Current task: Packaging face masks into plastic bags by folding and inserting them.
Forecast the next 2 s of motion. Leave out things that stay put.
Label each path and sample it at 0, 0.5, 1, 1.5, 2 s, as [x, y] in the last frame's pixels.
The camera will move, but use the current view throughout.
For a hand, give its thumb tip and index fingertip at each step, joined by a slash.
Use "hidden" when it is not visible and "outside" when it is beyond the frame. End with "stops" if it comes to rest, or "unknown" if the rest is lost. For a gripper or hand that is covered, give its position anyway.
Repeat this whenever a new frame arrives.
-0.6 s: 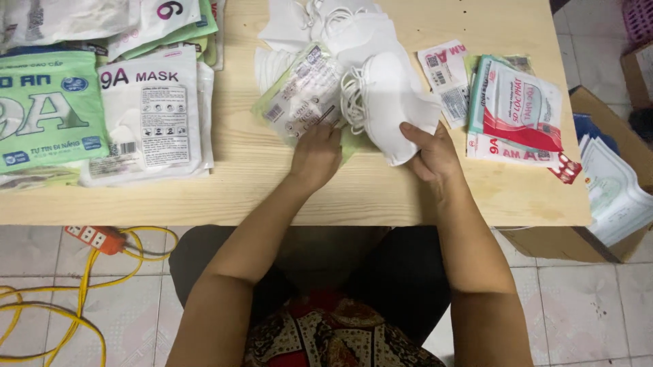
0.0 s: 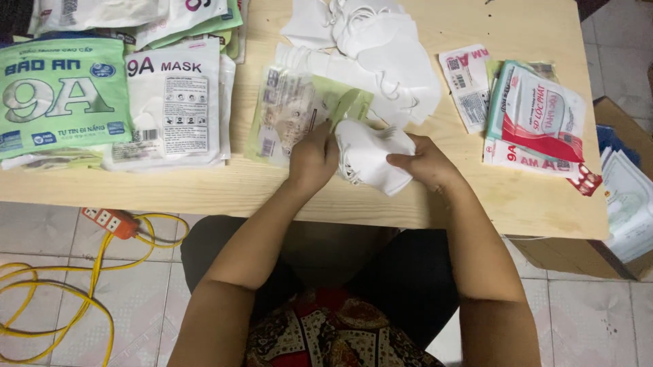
light green plastic mask bag: [304, 114] [321, 108] [328, 111] [331, 138] [341, 193]
stack of folded white face masks: [373, 155] [371, 142] [367, 140] [334, 141] [337, 199]
left hand: [334, 138]/[333, 122] [340, 141]/[343, 123] [348, 148]/[352, 129] [375, 176]/[377, 165] [346, 156]/[353, 141]
right hand: [386, 159]/[386, 143] [373, 147]/[382, 132] [377, 151]/[384, 139] [362, 160]/[364, 148] [372, 168]/[367, 156]

